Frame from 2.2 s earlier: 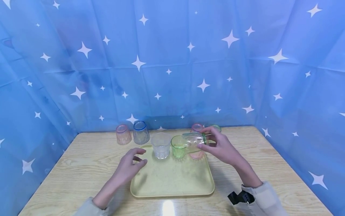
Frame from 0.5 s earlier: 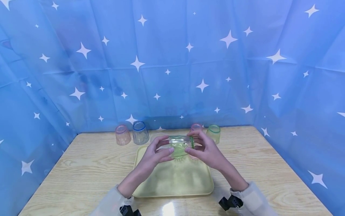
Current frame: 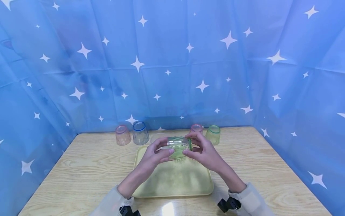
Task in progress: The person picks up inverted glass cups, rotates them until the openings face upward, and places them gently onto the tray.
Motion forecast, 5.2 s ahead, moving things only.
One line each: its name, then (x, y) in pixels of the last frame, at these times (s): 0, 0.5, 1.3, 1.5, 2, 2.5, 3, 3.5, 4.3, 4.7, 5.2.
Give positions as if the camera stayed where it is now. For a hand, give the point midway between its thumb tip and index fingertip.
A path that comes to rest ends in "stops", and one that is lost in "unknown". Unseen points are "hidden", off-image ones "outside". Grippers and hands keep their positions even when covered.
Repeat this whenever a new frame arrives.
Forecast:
green glass cup: (179, 147) (179, 147) (175, 146) (173, 146) (165, 145) (158, 144) (150, 142) (144, 142) (139, 142) stops
left hand: (175, 144) (175, 145) (171, 143) (168, 143) (160, 142) (154, 139) (147, 136) (143, 134) (142, 136) (143, 136) (145, 139)
right hand: (188, 144) (189, 145) (195, 148) (198, 150) (205, 157) (208, 162) (208, 167) (208, 170) stops

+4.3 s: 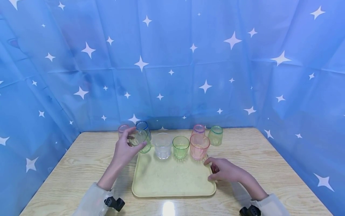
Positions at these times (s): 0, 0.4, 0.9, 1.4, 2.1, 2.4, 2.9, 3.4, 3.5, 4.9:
green glass cup: (141, 141) (142, 142) (143, 143) (144, 145) (145, 148) stops
left hand: (145, 135) (146, 136) (148, 138) (149, 139) (150, 141) (150, 141) (149, 140) (139, 134) (137, 133) (128, 129)

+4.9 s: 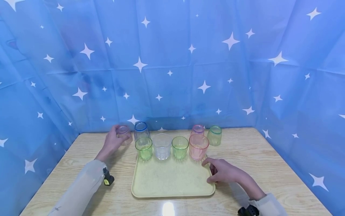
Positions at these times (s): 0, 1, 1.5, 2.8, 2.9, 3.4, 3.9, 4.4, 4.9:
pink glass cup: (124, 135) (122, 134) (123, 138) (123, 144) (123, 145) (124, 147) (126, 150) (132, 151) (138, 152)
left hand: (127, 130) (128, 130) (128, 132) (126, 140) (125, 140) (127, 142) (130, 144) (136, 145) (141, 147)

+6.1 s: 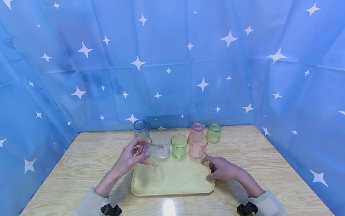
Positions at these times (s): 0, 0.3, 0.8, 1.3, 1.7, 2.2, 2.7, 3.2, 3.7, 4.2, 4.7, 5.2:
pink glass cup: (151, 154) (154, 154) (156, 153) (157, 154) (159, 154) (161, 155) (163, 156) (163, 156) (163, 156) (165, 157) (166, 158) (168, 158)
left hand: (152, 149) (154, 149) (155, 149) (156, 150) (159, 152) (160, 153) (162, 154) (162, 154) (163, 155) (165, 156) (166, 156) (163, 153)
right hand: (208, 171) (207, 172) (208, 168) (206, 166) (201, 162) (195, 161) (187, 157) (181, 155) (179, 153) (175, 157) stops

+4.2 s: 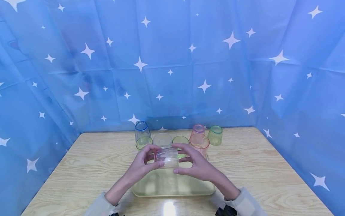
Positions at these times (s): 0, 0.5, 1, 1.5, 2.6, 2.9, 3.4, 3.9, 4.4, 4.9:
pink glass cup: (167, 158) (168, 159) (169, 159) (173, 158) (180, 156) (181, 155) (184, 155) (189, 155) (195, 158) (200, 160)
left hand: (166, 157) (168, 157) (165, 154) (162, 153) (149, 164) (145, 167) (144, 169) (141, 171) stops
right hand: (177, 158) (177, 159) (178, 158) (181, 157) (187, 153) (189, 152) (192, 151) (195, 151) (198, 155) (202, 158)

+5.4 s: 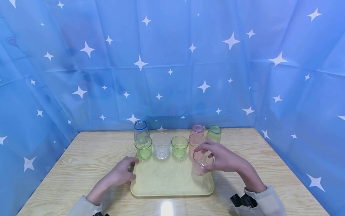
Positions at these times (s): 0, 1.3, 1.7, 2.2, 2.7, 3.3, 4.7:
right hand: (203, 162) (203, 166) (202, 164) (202, 161) (209, 149) (217, 136) (215, 129)

